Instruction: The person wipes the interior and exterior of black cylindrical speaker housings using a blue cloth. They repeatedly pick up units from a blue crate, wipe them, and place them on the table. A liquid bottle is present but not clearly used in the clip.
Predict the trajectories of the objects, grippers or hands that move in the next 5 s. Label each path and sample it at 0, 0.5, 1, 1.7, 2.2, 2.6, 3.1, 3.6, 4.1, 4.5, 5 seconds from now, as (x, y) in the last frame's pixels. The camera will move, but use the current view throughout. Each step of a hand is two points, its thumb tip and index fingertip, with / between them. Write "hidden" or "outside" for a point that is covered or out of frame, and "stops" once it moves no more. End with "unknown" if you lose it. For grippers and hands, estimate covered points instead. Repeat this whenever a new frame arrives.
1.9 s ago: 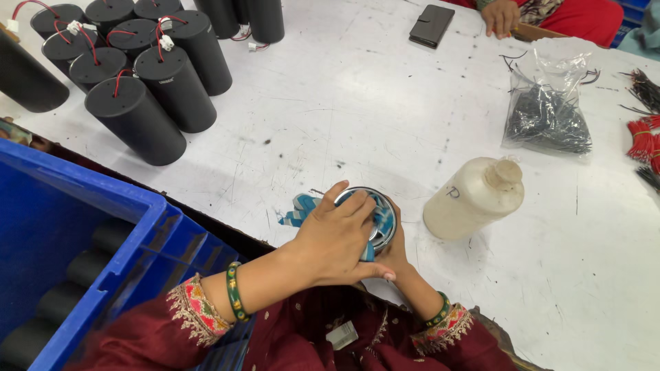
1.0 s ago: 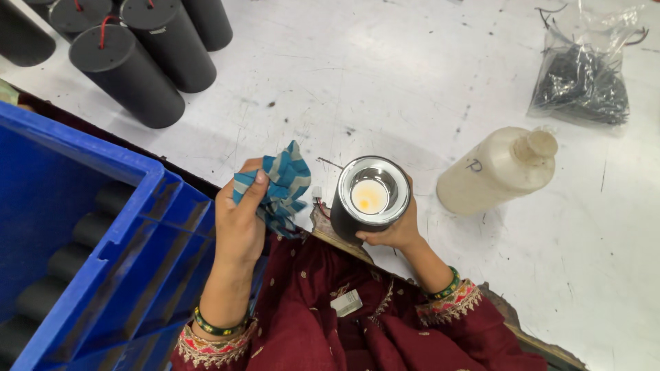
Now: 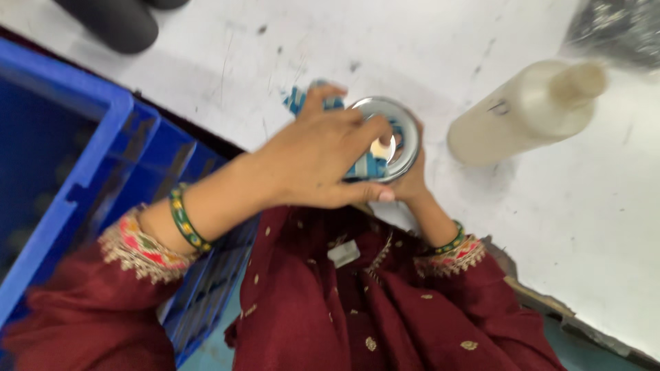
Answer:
black cylindrical housing with chrome reflector: (386, 142) (403, 128) (390, 134) (379, 147) (383, 144) (380, 144) (396, 119) (387, 127) (410, 105) (415, 103) (403, 122)
blue and white patterned cloth: (330, 124) (323, 117) (404, 185) (259, 177) (296, 171) (292, 160) (397, 147) (397, 180) (415, 155) (411, 150) (342, 95)
left hand: (393, 197)/(389, 130) (424, 213)/(423, 138) (382, 178)/(395, 149) (250, 157)/(256, 157) (297, 157)/(305, 155) (292, 149)/(303, 148) (406, 183)/(406, 140) (394, 176)/(394, 158) (419, 140)/(406, 138) (419, 141)/(408, 134) (329, 57)/(349, 73)
right hand: (368, 185)/(399, 107) (421, 132)/(398, 114) (403, 138)/(397, 108) (366, 183)/(396, 125) (369, 178)/(394, 126) (368, 176)/(393, 121) (371, 151)/(375, 113) (417, 112)/(385, 111) (402, 123)/(380, 108) (395, 147)/(395, 109) (386, 152)/(413, 97)

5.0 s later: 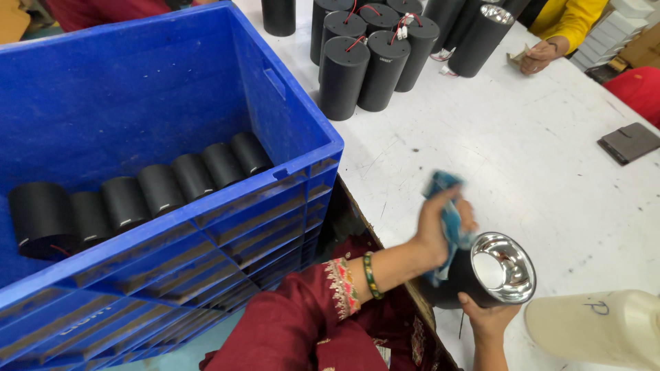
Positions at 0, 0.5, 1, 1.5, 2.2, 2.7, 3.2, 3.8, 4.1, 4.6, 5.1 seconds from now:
black cylindrical housing with chrome reflector: (483, 272) (477, 270) (489, 283) (482, 283) (509, 290) (488, 291) (470, 292) (488, 305) (473, 316) (473, 311) (472, 307)
blue and white patterned cloth: (448, 222) (428, 262) (450, 320) (389, 297) (401, 279) (392, 270) (413, 246) (399, 260) (399, 266) (489, 305) (421, 356)
left hand: (454, 192)/(461, 210) (437, 259)/(453, 227) (436, 322)/(490, 276) (418, 289)/(443, 300) (404, 258)/(431, 251) (399, 248)/(417, 248) (425, 251)/(448, 254) (423, 250)/(449, 258) (412, 218)/(437, 225) (475, 328)/(509, 287) (418, 352)/(442, 302)
right hand: (456, 287)/(500, 258) (490, 288)/(499, 252) (512, 308)/(473, 269) (534, 317)/(498, 252) (518, 288)/(495, 247) (455, 267)/(433, 234) (453, 274)/(429, 240) (457, 276)/(431, 242) (456, 280)/(428, 245) (475, 291)/(448, 257) (495, 341)/(461, 300)

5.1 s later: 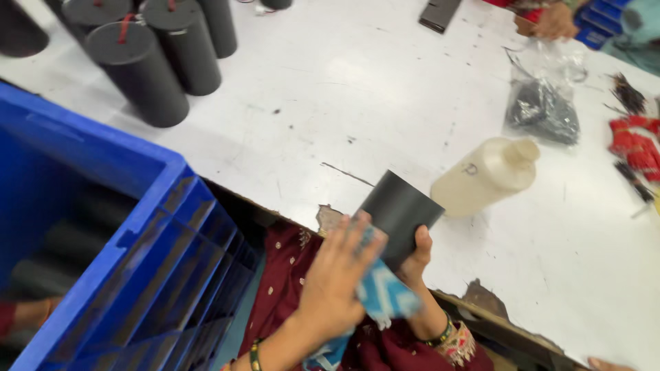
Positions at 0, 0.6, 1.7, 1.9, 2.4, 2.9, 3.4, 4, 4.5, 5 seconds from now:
black cylindrical housing with chrome reflector: (396, 218) (384, 231) (377, 165) (359, 144) (302, 57) (278, 2) outside stops
black cylindrical housing with chrome reflector: (138, 74) (138, 74) (138, 74) (138, 74) (138, 74) (138, 74) (138, 74) (138, 74) (138, 74) (164, 90)
blue and white patterned cloth: (377, 289) (311, 264) (287, 195) (297, 193) (322, 201) (319, 192) (315, 183) (304, 188) (235, 43) (159, 34)
left hand: (374, 287)/(369, 236) (323, 250)/(335, 219) (290, 173)/(301, 176) (304, 182)/(305, 184) (323, 213)/(310, 214) unknown
right hand: (424, 231)/(388, 215) (422, 239)/(389, 211) (378, 166)/(396, 145) (344, 155)/(379, 124) (284, 64)/(321, 32) (252, 1)/outside (295, 57)/(298, 15) (354, 237)/(351, 228) (339, 250)/(343, 242) (339, 256)/(344, 248)

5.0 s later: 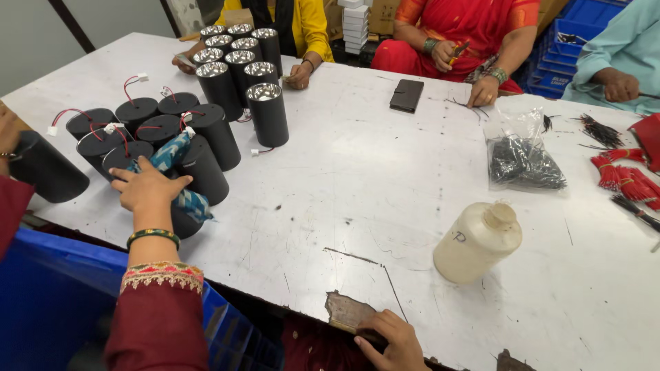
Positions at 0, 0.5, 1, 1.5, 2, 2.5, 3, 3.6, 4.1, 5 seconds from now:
black cylindrical housing with chrome reflector: (179, 210) (267, 188) (334, 313) (353, 356) (398, 312) (392, 279) (362, 272) (385, 278) (370, 310) (358, 330)
blue and white patterned cloth: (175, 165) (259, 163) (275, 335) (270, 291) (268, 342) (284, 332) (401, 316) (387, 341) outside outside
left hand: (202, 176)/(138, 148) (275, 188)/(234, 144) (291, 319)/(284, 275) (286, 295)/(299, 315) (247, 296)/(268, 300) (268, 294)/(283, 295) (383, 321)/(382, 277) (378, 335)/(377, 294) (322, 326)/(349, 318) (358, 338)/(346, 314)
right hand: (359, 340)/(362, 331) (361, 333)/(362, 320) (388, 345)/(379, 284) outside/(392, 296) (414, 340)/(411, 260) (386, 303)/(417, 242) (369, 304)/(373, 269) (413, 281)/(374, 278) (409, 307)/(374, 282) (400, 347)/(348, 304)

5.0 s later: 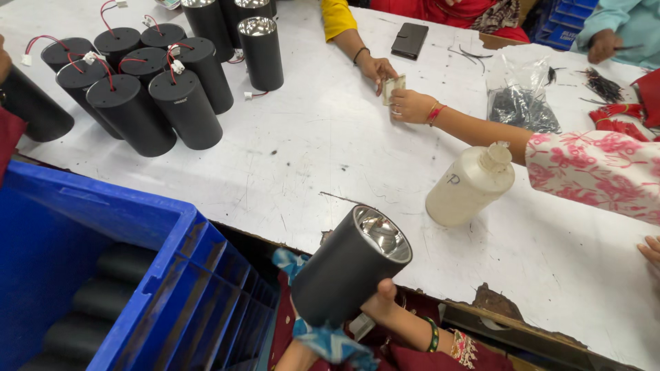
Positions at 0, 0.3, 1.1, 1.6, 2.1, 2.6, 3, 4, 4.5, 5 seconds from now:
black cylindrical housing with chrome reflector: (351, 266) (368, 252) (381, 193) stops
blue and white patterned cloth: (320, 335) (308, 258) (288, 288) (340, 347) (330, 264) (373, 246) (381, 250) (319, 254) (277, 268) (291, 270)
white plastic bottle marked P: (469, 184) (469, 184) (469, 184) (469, 186) (468, 192) (438, 227) (455, 221) (474, 193) (472, 184) (472, 184)
left hand: (350, 274)/(340, 254) (302, 244)/(320, 245) (262, 258)/(282, 245) (327, 350)/(342, 335) (317, 271)/(318, 253) (366, 254)/(372, 243) (372, 259)/(378, 247) (319, 268)/(314, 249) (275, 284)/(270, 262) (287, 284)/(285, 263)
right hand: (390, 280)/(341, 245) (419, 242)/(352, 221) (377, 223)/(429, 192) (441, 205)/(513, 183) (439, 203)/(500, 177) (432, 242)/(440, 212) (447, 235)/(447, 215) (451, 199)/(512, 176) (417, 236)/(466, 211) (412, 231)/(431, 208)

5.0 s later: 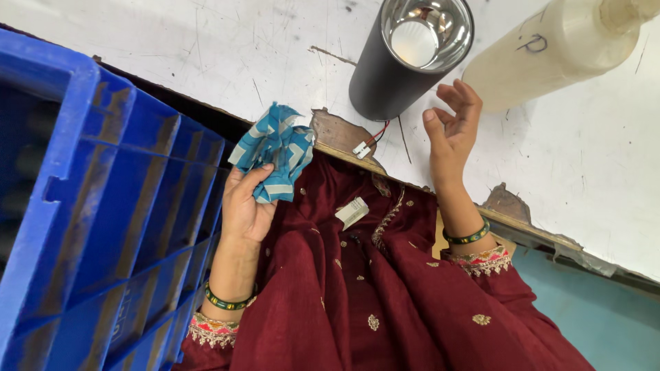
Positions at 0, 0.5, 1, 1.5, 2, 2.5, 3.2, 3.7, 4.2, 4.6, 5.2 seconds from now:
black cylindrical housing with chrome reflector: (409, 58) (409, 58) (409, 58) (378, 91) (387, 101) (391, 105) (389, 110) (376, 152) (367, 160) (397, 123) (395, 116)
blue and white patterned cloth: (273, 151) (276, 155) (277, 152) (369, 135) (396, 134) (378, 151) (374, 157) (347, 80) (353, 63) (336, 153) (369, 152)
left hand: (269, 168)/(266, 142) (271, 169)/(268, 148) (270, 169)/(268, 145) (357, 166)/(361, 124) (405, 167)/(417, 119) (367, 183)/(378, 148) (369, 185)/(379, 145) (356, 93)/(359, 56) (359, 81)/(345, 22) (333, 157)/(346, 134) (367, 173)/(362, 120)
right hand: (428, 112)/(459, 82) (422, 114)/(448, 86) (395, 113)/(468, 54) (413, 94)/(373, 86) (418, 109)/(373, 88) (427, 100)/(370, 90) (425, 102)/(378, 88) (420, 118)/(372, 100) (407, 125)/(362, 105) (439, 108)/(389, 83) (440, 99)/(385, 82)

